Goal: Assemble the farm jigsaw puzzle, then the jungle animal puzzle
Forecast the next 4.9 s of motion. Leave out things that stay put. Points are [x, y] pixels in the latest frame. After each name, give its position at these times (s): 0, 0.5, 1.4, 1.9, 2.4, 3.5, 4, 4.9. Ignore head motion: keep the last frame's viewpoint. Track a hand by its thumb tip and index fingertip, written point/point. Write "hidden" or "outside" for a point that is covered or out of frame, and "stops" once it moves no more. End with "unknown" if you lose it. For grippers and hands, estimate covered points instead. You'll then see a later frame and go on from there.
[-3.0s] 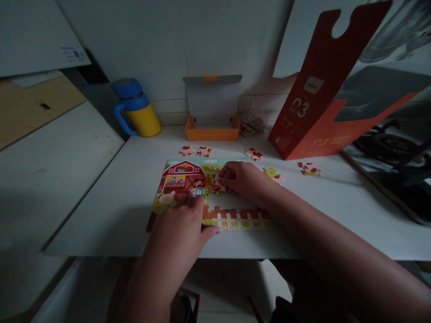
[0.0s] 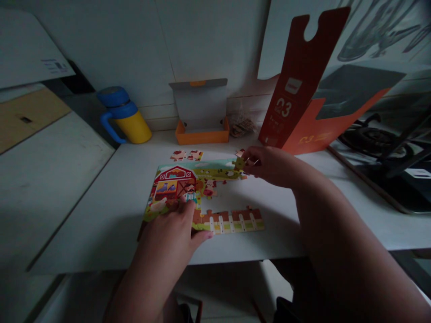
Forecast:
green and pink puzzle piece: [242, 163] [210, 200] [208, 203] stops
brown-spotted cow back puzzle piece: [241, 153] [241, 153] [241, 153] [241, 153] [241, 153] [244, 154] [230, 169] [224, 188]
right hand: [245, 169]/[241, 165] [217, 201]/[209, 195] [214, 207]/[209, 197] [215, 210]/[210, 200] [216, 211]/[210, 202] [246, 158]/[254, 157] [233, 166]/[233, 162] [229, 187]/[228, 184]

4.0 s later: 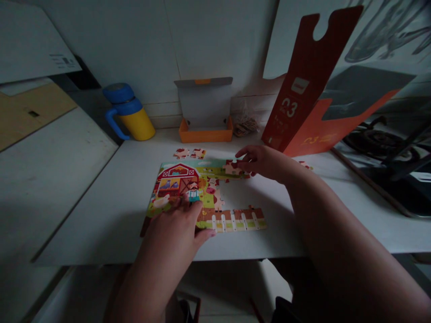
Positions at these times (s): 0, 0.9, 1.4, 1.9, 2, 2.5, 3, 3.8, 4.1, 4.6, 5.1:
brown-spotted cow back puzzle piece: [234, 168] [227, 186] stops
cow rump puzzle piece: [305, 165] [305, 165] [290, 166] [280, 166] [271, 167] [259, 174] [251, 182] [244, 184] stops
right hand: [237, 165]/[236, 161] [232, 186]/[231, 183] [262, 163]/[262, 159] [278, 170]/[280, 169] [273, 176]/[267, 169] [257, 174]/[253, 165] [248, 182]/[247, 178] [245, 181]/[242, 171] [241, 193]/[234, 177] [242, 193]/[241, 184] [242, 192]/[237, 181]

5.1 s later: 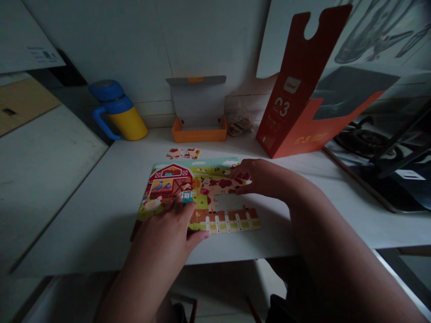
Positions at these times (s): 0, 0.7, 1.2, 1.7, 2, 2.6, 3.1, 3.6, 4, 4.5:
cow belly puzzle piece: [174, 153] [174, 153] [174, 153] [174, 153] [174, 153] [174, 153] [173, 154] [175, 147] [217, 150] [220, 165]
left hand: [200, 228]/[193, 211] [200, 229]/[193, 213] [200, 228]/[193, 211] [200, 228]/[193, 212] [201, 228]/[193, 212] [189, 188]/[186, 192] [182, 156]/[168, 156] [180, 150]/[172, 150] [214, 156]/[209, 156] [220, 169]/[215, 168]
right hand: [236, 192]/[232, 182] [242, 194]/[239, 175] [236, 192]/[239, 181] [243, 171]/[242, 172] [240, 163]/[242, 170] [232, 165]/[238, 173] [230, 164]/[235, 171] [229, 166]/[235, 173] [227, 158]/[227, 158] [224, 161]/[224, 160]

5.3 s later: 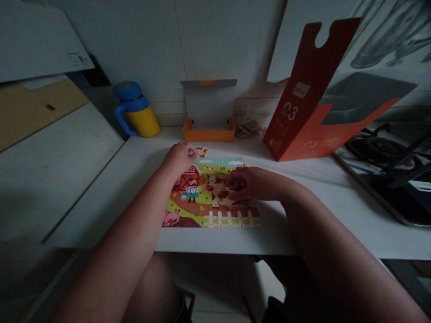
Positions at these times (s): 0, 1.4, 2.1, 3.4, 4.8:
cow hind leg puzzle piece: [200, 153] [200, 153] [197, 151] [245, 194] [243, 196]
left hand: [196, 152]/[195, 153] [200, 154]/[201, 151] [197, 155]/[196, 150] [221, 175]/[219, 174] [221, 174]/[218, 175]
right hand: [232, 200]/[227, 190] [233, 201]/[227, 195] [231, 201]/[228, 193] [249, 200]/[245, 193] [246, 201]/[246, 194]

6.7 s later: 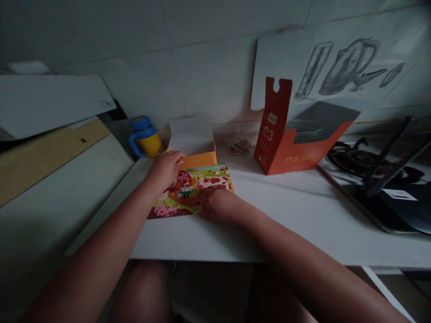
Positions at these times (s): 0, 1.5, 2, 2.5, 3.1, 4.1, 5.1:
farm jigsaw puzzle: [192, 188] hidden hidden [199, 160] [199, 161] [197, 163] [188, 170]
small orange cardboard box: [193, 156] [193, 168] [190, 168] [189, 162] stops
left hand: [182, 161]/[185, 160] [187, 174]/[196, 171] [190, 178]/[188, 159] [189, 173]/[188, 157] [184, 170]/[178, 159] [177, 172]/[172, 164] [183, 166]/[185, 160]
right hand: [199, 211]/[195, 201] [219, 155]/[217, 148] [217, 169]/[210, 156] [210, 177]/[214, 158] [210, 173]/[216, 168] [207, 172]/[212, 171] [229, 143]/[234, 137]

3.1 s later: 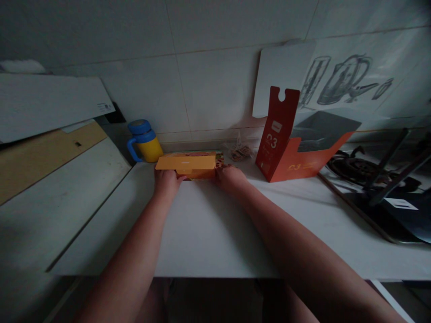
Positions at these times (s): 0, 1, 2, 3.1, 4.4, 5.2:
farm jigsaw puzzle: [201, 167] [198, 169] [191, 177] stops
clear plastic bag of puzzle pieces: [240, 153] [240, 153] [234, 152] [237, 150] [234, 172] [243, 173]
left hand: [185, 176]/[178, 165] [177, 178]/[172, 169] [184, 171]/[186, 166] [187, 174]/[189, 168] [213, 171]/[219, 165] [230, 170]/[228, 164]
right hand: [212, 179]/[217, 174] [209, 178]/[214, 178] [231, 149]/[236, 143] [237, 143]/[239, 136] [241, 173]/[232, 170] [236, 179]/[235, 157]

